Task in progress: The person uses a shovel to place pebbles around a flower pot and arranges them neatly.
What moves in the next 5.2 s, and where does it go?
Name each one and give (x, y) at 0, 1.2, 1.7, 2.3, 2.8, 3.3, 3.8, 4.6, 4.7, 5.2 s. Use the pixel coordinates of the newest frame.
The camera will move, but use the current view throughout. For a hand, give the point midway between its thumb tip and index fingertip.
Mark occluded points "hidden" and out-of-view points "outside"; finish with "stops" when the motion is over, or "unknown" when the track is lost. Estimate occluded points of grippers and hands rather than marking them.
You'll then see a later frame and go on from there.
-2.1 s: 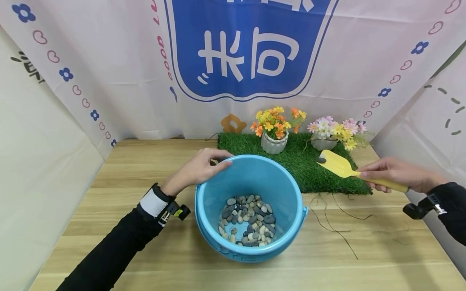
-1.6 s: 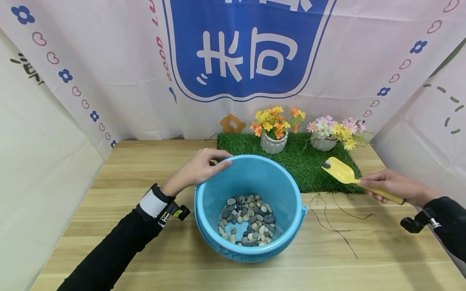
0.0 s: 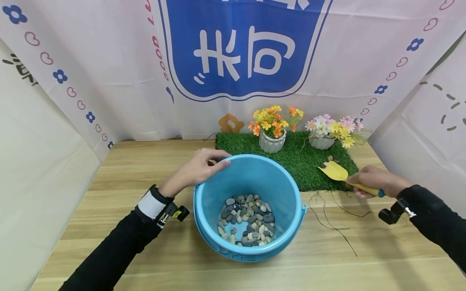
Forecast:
yellow toy shovel: (344, 178) (344, 174) (346, 177) (335, 162) (318, 148) (302, 155) (281, 166) (255, 181) (254, 183) (249, 190)
right hand: (341, 184) (342, 179) (344, 182) (335, 171) (320, 159) (304, 162) (283, 171) (258, 183) (256, 186) (251, 192)

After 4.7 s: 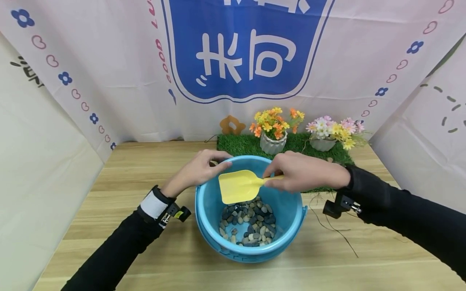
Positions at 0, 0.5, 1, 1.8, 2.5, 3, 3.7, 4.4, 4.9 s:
yellow toy shovel: (255, 184) (250, 191) (245, 195) (242, 201) (241, 213) (245, 218) (244, 217) (245, 213) (249, 211)
right hand: (258, 186) (252, 192) (251, 196) (244, 191) (242, 201) (250, 211) (250, 204) (254, 202) (259, 203)

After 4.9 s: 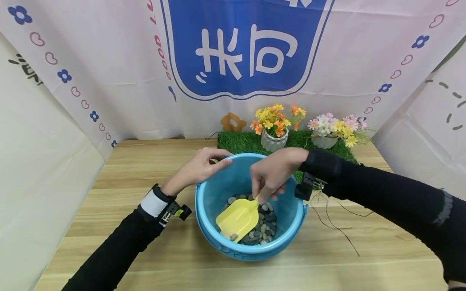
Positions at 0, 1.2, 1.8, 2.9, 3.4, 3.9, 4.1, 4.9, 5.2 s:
yellow toy shovel: (248, 210) (251, 204) (260, 198) (297, 173) (311, 166) (323, 164) (328, 162) (343, 166) (343, 168)
scoop of beige pebbles: (229, 236) (224, 230) (233, 221) (268, 184) (280, 171) (293, 163) (300, 160) (317, 160) (317, 163)
right hand: (259, 202) (260, 199) (272, 195) (304, 174) (318, 167) (330, 167) (335, 166) (350, 173) (347, 174)

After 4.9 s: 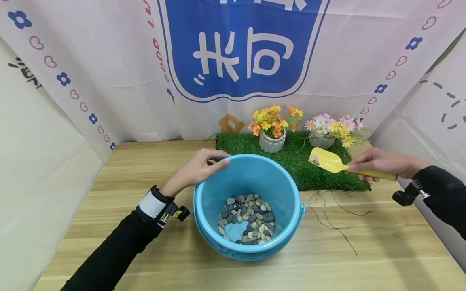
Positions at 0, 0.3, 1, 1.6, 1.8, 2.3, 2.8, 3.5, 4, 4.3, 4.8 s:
yellow toy shovel: (340, 166) (340, 167) (336, 167) (334, 165) (333, 164) (333, 161) (340, 158) (335, 157) (313, 150) (297, 149) (279, 161)
right hand: (347, 173) (344, 173) (338, 171) (333, 166) (333, 164) (336, 164) (344, 162) (336, 161) (319, 156) (303, 154) (283, 164)

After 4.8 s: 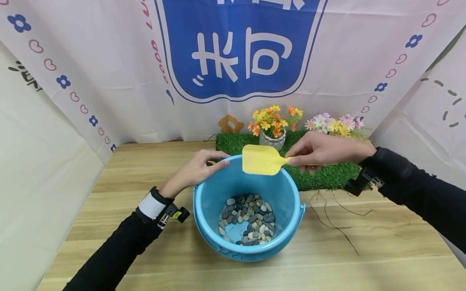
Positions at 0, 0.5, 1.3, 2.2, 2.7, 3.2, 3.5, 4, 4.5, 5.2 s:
yellow toy shovel: (278, 161) (266, 169) (246, 189) (245, 201) (244, 207) (248, 220) (248, 219) (248, 219) (247, 218) (249, 214)
right hand: (283, 164) (269, 172) (253, 182) (238, 187) (238, 194) (251, 210) (252, 208) (254, 207) stops

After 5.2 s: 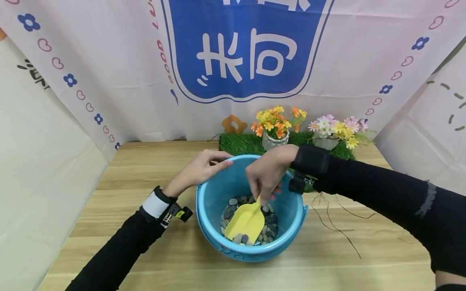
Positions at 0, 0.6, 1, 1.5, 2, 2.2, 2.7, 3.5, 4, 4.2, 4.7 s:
yellow toy shovel: (251, 214) (253, 210) (255, 206) (261, 202) (265, 197) (270, 193) (283, 183) (320, 162) (330, 166) stops
scoop of gray and pale pebbles: (243, 239) (242, 236) (240, 233) (245, 227) (245, 222) (248, 217) (258, 202) (293, 168) (304, 168) stops
right hand: (258, 204) (261, 201) (263, 198) (269, 194) (274, 191) (278, 188) (292, 182) (328, 165) (335, 169) (334, 171) (331, 172)

